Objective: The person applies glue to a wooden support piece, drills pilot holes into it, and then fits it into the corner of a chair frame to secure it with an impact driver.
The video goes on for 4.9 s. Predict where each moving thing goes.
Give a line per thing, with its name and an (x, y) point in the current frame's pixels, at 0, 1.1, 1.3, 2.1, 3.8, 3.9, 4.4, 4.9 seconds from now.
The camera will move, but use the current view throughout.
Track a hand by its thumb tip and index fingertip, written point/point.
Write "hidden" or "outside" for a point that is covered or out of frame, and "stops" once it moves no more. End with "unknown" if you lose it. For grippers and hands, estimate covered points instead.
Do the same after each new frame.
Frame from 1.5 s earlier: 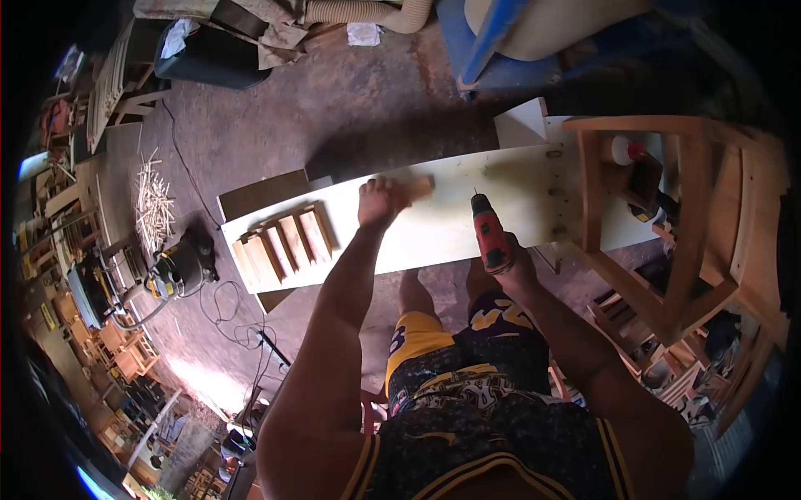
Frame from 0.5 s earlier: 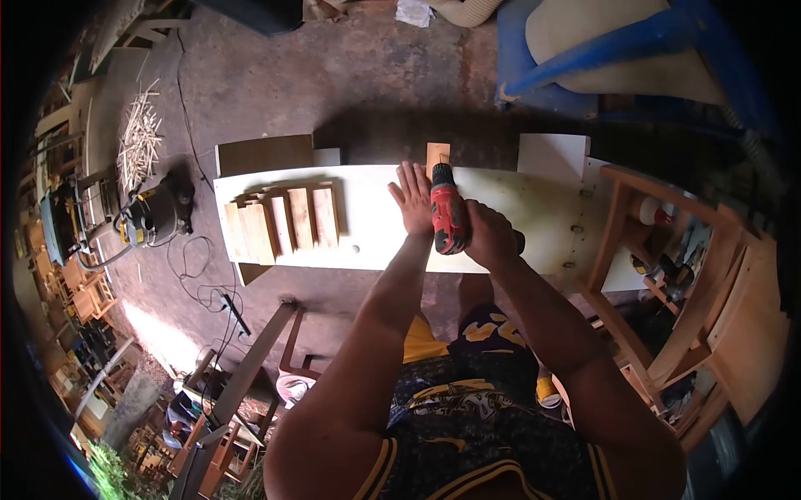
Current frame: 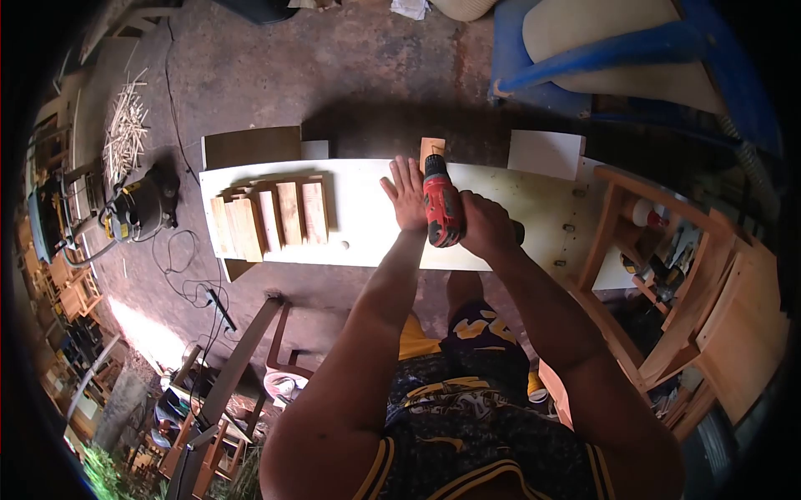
red cordless drill: (442, 206) (444, 210) (442, 209) (442, 208) (418, 192) (415, 193) (423, 196) (426, 209)
left hand: (432, 185)/(408, 159) (432, 184)/(407, 159) (432, 183)/(408, 159) (431, 184)/(409, 159) (430, 177)/(408, 158) (429, 174)/(406, 155) (444, 169)/(419, 149) (439, 180)/(413, 157)
right hand: (455, 221)/(465, 208) (458, 224)/(467, 210) (458, 223)/(467, 209) (447, 223)/(465, 208) (450, 203)/(456, 197) (448, 210)/(455, 197) (464, 203)/(465, 200) (470, 219)/(469, 206)

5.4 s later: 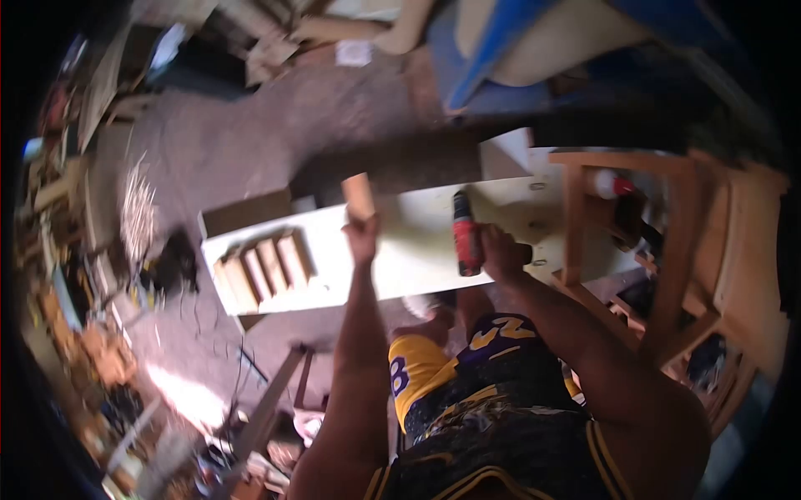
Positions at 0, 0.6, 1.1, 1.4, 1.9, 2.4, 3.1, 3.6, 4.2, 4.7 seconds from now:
small wooden support piece: (359, 200) (378, 283) (420, 297) (459, 276) (552, 329) (425, 332) (412, 312) (514, 354) (686, 327) (672, 327)
red cordless drill: (467, 240) (482, 266) (475, 256) stops
left hand: (374, 217)/(357, 203) (382, 316)/(374, 289) (392, 331)/(394, 298) (454, 281)/(454, 254) (539, 375)/(522, 336) (422, 374)/(395, 325) (394, 353)/(382, 300) (493, 387)/(508, 347) (640, 380)/(632, 345) (677, 331)/(660, 308)
right hand: (479, 247)/(478, 233) (456, 284)/(465, 263) (344, 426)/(355, 409) (412, 427)/(438, 419) (554, 330)/(571, 274) (511, 240)/(499, 226) (433, 291)/(422, 277) (565, 329)/(556, 300) (690, 344)/(686, 323) (673, 344)/(666, 335)

